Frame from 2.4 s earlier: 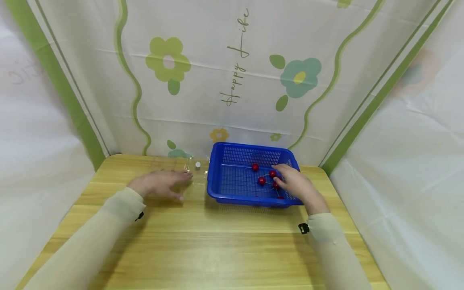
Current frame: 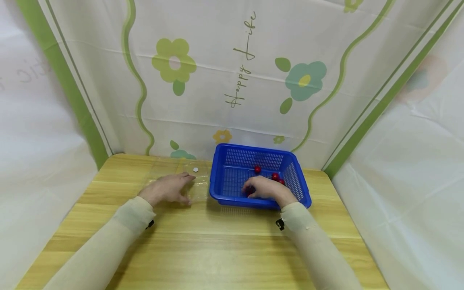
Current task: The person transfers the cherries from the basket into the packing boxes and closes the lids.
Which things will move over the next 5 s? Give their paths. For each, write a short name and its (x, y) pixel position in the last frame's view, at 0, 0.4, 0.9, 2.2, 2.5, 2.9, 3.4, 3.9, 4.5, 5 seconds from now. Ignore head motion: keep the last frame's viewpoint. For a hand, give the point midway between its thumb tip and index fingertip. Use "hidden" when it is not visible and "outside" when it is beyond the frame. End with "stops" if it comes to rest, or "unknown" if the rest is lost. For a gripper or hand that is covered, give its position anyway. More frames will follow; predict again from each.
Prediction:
blue plastic basket: (259, 177) (259, 177) (259, 177) (259, 177) (263, 178) (271, 178) stops
red cherry: hidden (245, 186) (229, 177) (203, 189) stops
right hand: (245, 198) (240, 194) (221, 183) (196, 181) (202, 181) (211, 180) (221, 175) (250, 173) (273, 179) (273, 186)

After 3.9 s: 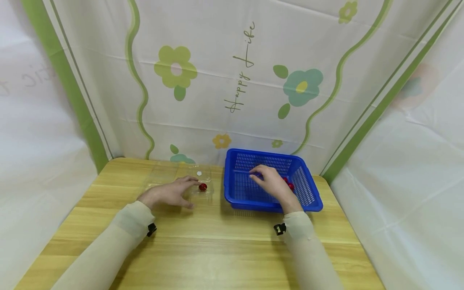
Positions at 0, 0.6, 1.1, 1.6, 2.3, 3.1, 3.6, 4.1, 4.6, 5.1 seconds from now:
red cherry: (270, 187) (270, 187) (275, 188) (271, 187) (254, 183) (237, 176) (222, 176) (208, 183) (204, 186) (194, 195)
right hand: (249, 177) (272, 183) (272, 190) (268, 190) (251, 185) (234, 179) (219, 179) (205, 186) (200, 190) (206, 182)

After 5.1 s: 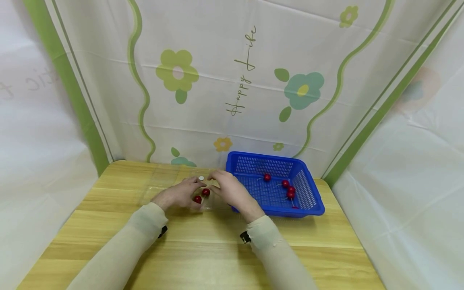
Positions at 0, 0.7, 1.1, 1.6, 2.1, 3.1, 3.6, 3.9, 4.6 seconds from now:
red cherry: hidden hidden hidden hidden hidden hidden hidden (278, 197) (261, 185)
right hand: (207, 185) (233, 179) (246, 180) (258, 188) (271, 202) (289, 210) (285, 209) (277, 206) (259, 191)

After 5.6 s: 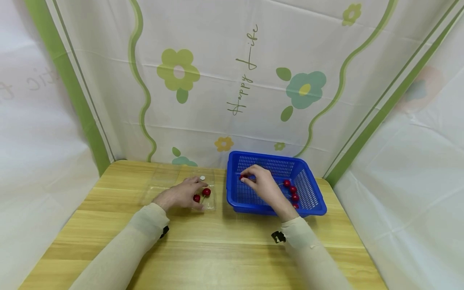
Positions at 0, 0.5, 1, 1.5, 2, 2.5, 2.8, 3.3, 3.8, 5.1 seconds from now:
red cherry: (243, 177) (233, 175) (218, 178) (210, 184) (210, 187) (206, 205) stops
right hand: (240, 179) (231, 176) (217, 179) (208, 186) (207, 189) (208, 188) (210, 186) (216, 181) (241, 181) (283, 204)

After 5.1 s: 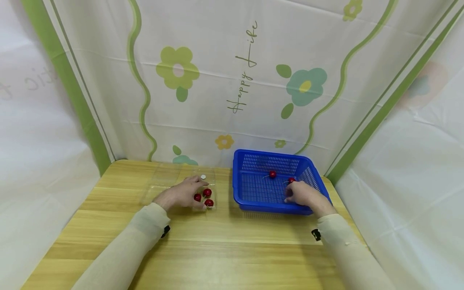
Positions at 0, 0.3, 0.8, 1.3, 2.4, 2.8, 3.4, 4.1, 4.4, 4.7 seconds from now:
red cherry: hidden hidden hidden hidden (277, 194) (266, 189) (252, 183) (237, 177) (229, 179) (221, 184)
right hand: (288, 202) (292, 205) (299, 207) (299, 207) (274, 202) (264, 195) (248, 187) (232, 180) (224, 183) (216, 187)

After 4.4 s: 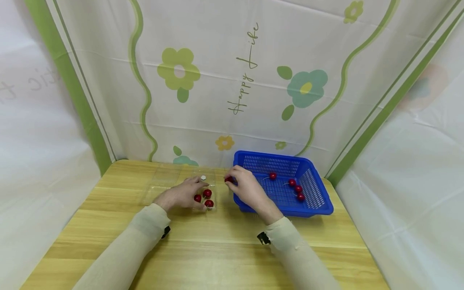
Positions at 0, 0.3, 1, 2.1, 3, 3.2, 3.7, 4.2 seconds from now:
clear plastic clamshell box: (203, 193) (203, 193) (203, 193) (203, 193) (202, 194) (202, 195) (198, 201) (199, 202)
red cherry: (229, 180) (221, 185) (209, 194) hidden (206, 206) stops
left hand: (207, 198) (207, 198) (207, 199) (207, 198) (207, 199) (206, 202) (200, 210) (201, 204)
right hand: (224, 183) (216, 188) (208, 196) (209, 217) (211, 190) (212, 192) (205, 216) (207, 217)

